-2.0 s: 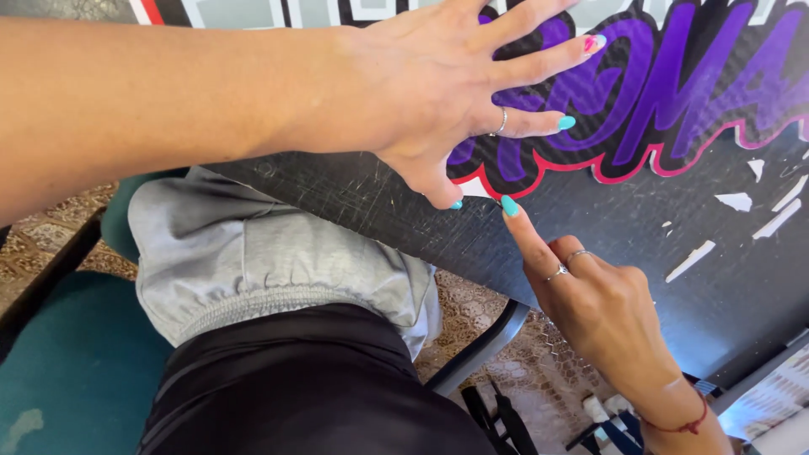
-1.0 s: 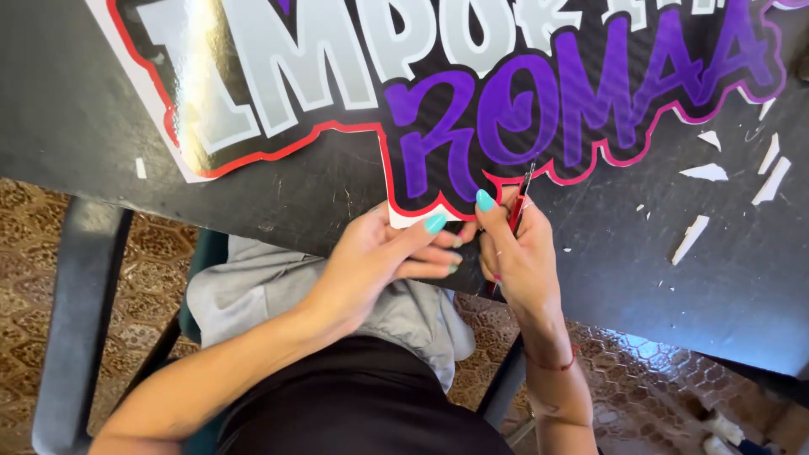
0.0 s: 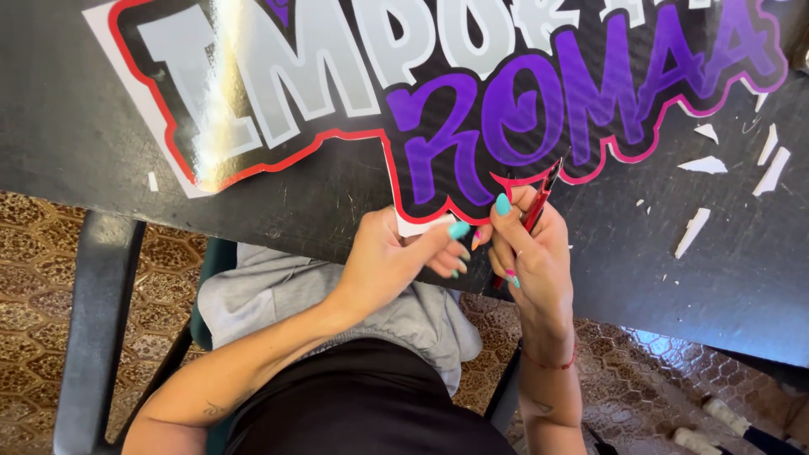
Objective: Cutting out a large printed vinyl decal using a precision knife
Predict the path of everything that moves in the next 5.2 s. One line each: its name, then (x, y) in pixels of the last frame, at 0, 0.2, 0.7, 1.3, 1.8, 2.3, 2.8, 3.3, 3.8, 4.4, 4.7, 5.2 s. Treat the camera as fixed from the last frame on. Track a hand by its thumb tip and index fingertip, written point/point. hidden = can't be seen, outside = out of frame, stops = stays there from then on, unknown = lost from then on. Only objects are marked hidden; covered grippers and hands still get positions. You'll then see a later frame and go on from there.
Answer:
large printed vinyl decal: (436, 76) (462, 61) (304, 39) (374, 53) (377, 22) (377, 22) (377, 22) (377, 22) (377, 22) outside outside outside
red precision knife: (535, 212) (572, 192) (534, 190) (716, 149) (681, 240) (628, 202) (624, 193) (606, 190) (595, 199) (584, 252) (658, 269) (603, 231)
small white vinyl scrap: (445, 221) (458, 290) (461, 221) (466, 118) hidden hidden hidden hidden hidden hidden hidden hidden
small white vinyl scrap: hidden (562, 188) (562, 188) (562, 188) (562, 188) (562, 188) (562, 188) (562, 188) (562, 188) (546, 231) (577, 234) (640, 239)
left hand: (454, 236)/(458, 252) (465, 307)/(468, 306) (352, 236)/(370, 234) (450, 96)/(484, 53) (665, 150)/(725, 136) (595, 146)/(632, 151) (583, 141)/(626, 145) (587, 153)/(623, 143) (593, 154)/(629, 141) (578, 181)/(627, 164) (581, 170)/(620, 174) (582, 157)/(619, 158)
right hand: (502, 198)/(492, 201) (543, 173)/(526, 179) (507, 183)/(513, 193) (689, 143)/(698, 136) (677, 257)/(679, 238) (625, 217)/(646, 181) (616, 217)/(635, 180) (590, 211)/(621, 177) (569, 227)/(604, 199) (609, 258)/(589, 247) (655, 264)/(644, 254) (606, 225)/(623, 198)

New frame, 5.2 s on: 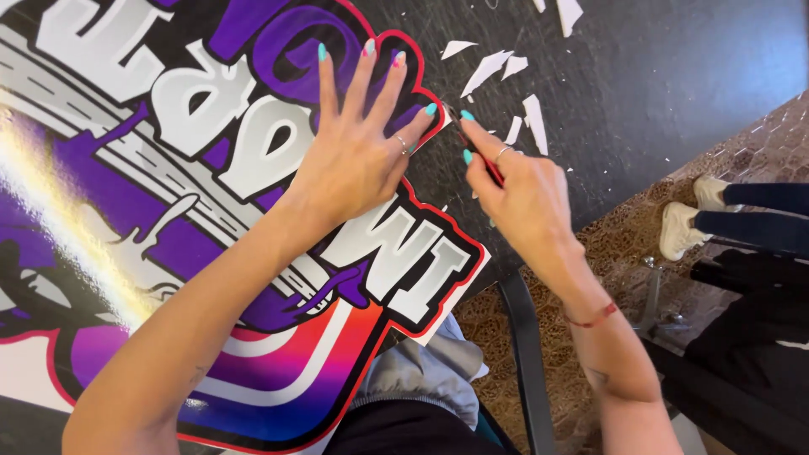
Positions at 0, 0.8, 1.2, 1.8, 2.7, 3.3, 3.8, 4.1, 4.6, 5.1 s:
large printed vinyl decal: (164, 190) (164, 190) (164, 190) (164, 190) (195, 351) (324, 344) (326, 316) stops
red precision knife: (484, 159) (475, 153) (475, 157) (463, 173) (489, 185) (466, 224) (460, 224) (465, 238) (463, 246) (457, 249)
left hand: (404, 147)/(423, 115) (397, 147)/(417, 114) (397, 145)/(416, 116) (405, 156)/(423, 121) (359, 297)/(381, 252) (384, 271)/(372, 229) (408, 253)/(396, 202) (405, 249)/(395, 199) (409, 253)/(396, 207) (410, 258)/(396, 209)
right hand: (479, 157)/(466, 118) (475, 154)/(459, 119) (472, 156)/(459, 122) (466, 190)/(457, 151) (470, 177)/(460, 175) (479, 218)/(456, 224) (461, 215)/(449, 242) (455, 224)/(448, 253) (451, 235)/(441, 259) (461, 235)/(440, 260)

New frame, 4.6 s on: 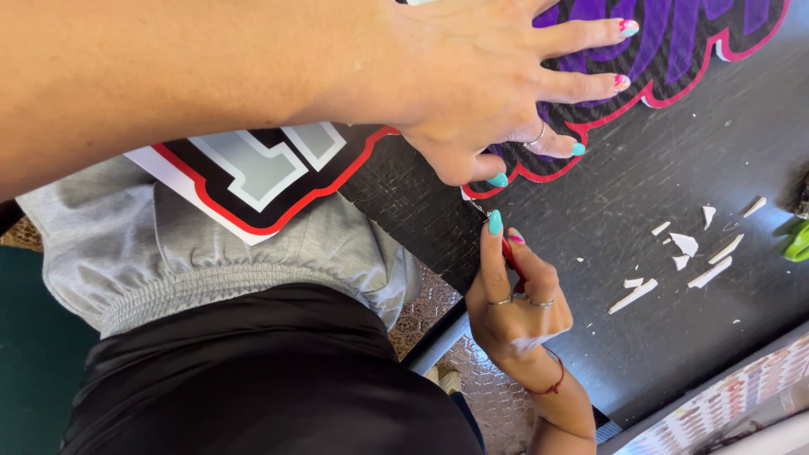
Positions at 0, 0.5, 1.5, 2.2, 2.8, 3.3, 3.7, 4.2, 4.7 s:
large printed vinyl decal: (423, 32) (423, 32) (423, 32) (423, 32) (423, 32) (423, 32) outside (412, 11) outside
red precision knife: (508, 252) (520, 247) (538, 226) (523, 233) (555, 226) (550, 282) (552, 275) (530, 223) (592, 304)
left hand: (497, 178)/(563, 159) (495, 181)/(569, 161) (499, 179)/(573, 159) (499, 182)/(568, 161) (506, 176)/(574, 164) (512, 176)/(580, 162) (585, 109)/(706, 85) (507, 34)/(588, 4) outside/(71, 21)
right hand: (509, 232)/(490, 224) (541, 251)/(499, 225) (546, 210)/(515, 217) (532, 233)/(499, 219) (556, 219)/(522, 218) (555, 282)/(561, 255) (511, 289)/(557, 229) (540, 250)/(558, 207) (602, 304)/(589, 263)

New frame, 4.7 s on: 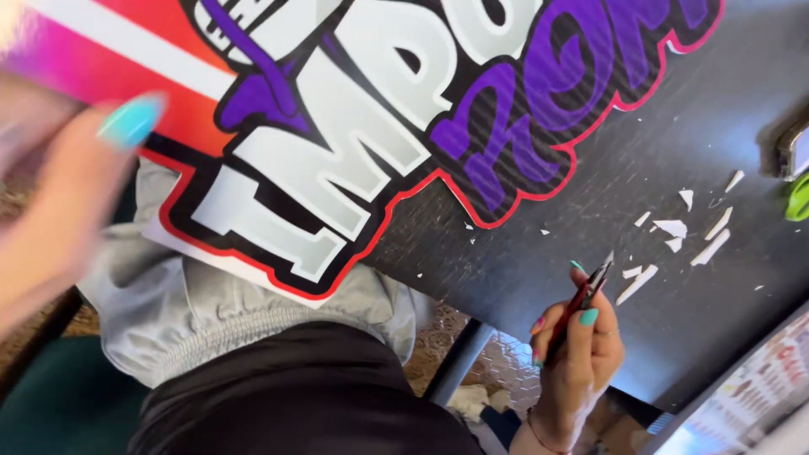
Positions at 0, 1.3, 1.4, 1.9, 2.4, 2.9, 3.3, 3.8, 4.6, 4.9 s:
large printed vinyl decal: (367, 82) outside outside (303, 50) stops
red precision knife: (579, 303) (484, 171) (451, 155) (501, 269) (424, 222) (420, 214) (420, 213) (410, 203) stops
left hand: (139, 113)/(118, 166) (267, 288)/(244, 303) (235, 290)/(243, 295) (102, 204)/(5, 266) (389, 166)/(454, 144) (390, 185)/(449, 144) (391, 183)/(448, 146) (393, 188)/(450, 147) (384, 181)/(448, 147) (384, 179)/(444, 150)
right hand: (586, 303)/(572, 266) (469, 139)/(452, 182) (441, 131)/(409, 176) (504, 283)/(499, 260) (451, 251)/(426, 218) (452, 241)/(424, 212) (450, 244)/(424, 213) (454, 249)/(416, 211) (435, 260)/(411, 203) (427, 259)/(412, 204)

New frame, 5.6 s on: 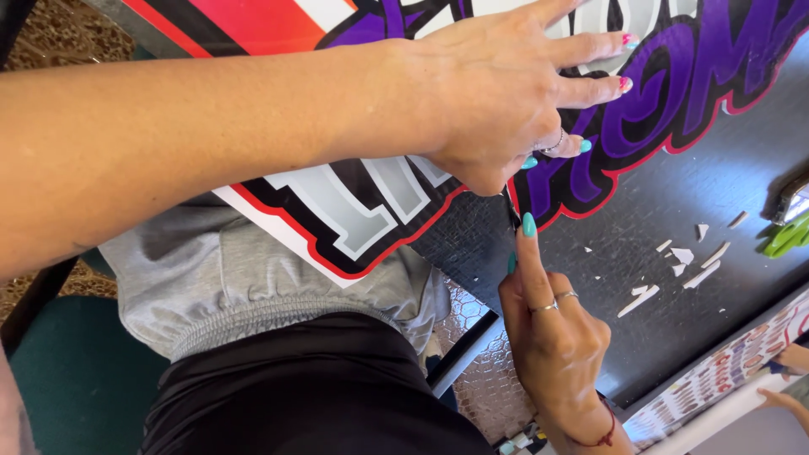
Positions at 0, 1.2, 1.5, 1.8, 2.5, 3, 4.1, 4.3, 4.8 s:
red precision knife: (517, 230) (515, 219) (515, 217) (518, 217) (518, 218) (518, 224) (518, 247) (518, 258) (525, 231)
right hand: (541, 267)/(531, 230) (538, 261)/(527, 223) (529, 261)/(525, 223) (536, 264)/(532, 222) (533, 268)/(531, 226) (535, 271)/(531, 232) (529, 289)/(530, 253) (530, 302)/(531, 265) (555, 273)/(543, 239)

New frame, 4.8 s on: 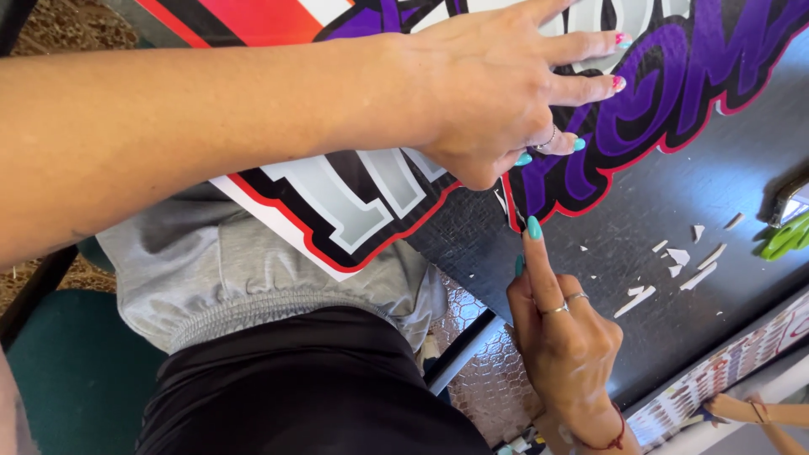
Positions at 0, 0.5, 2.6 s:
large printed vinyl decal: (430, 19) (430, 19) outside
red precision knife: (522, 227) (523, 266) (538, 398)
right hand: (551, 270)/(539, 234) (531, 308)/(533, 271) (529, 406)/(515, 375)

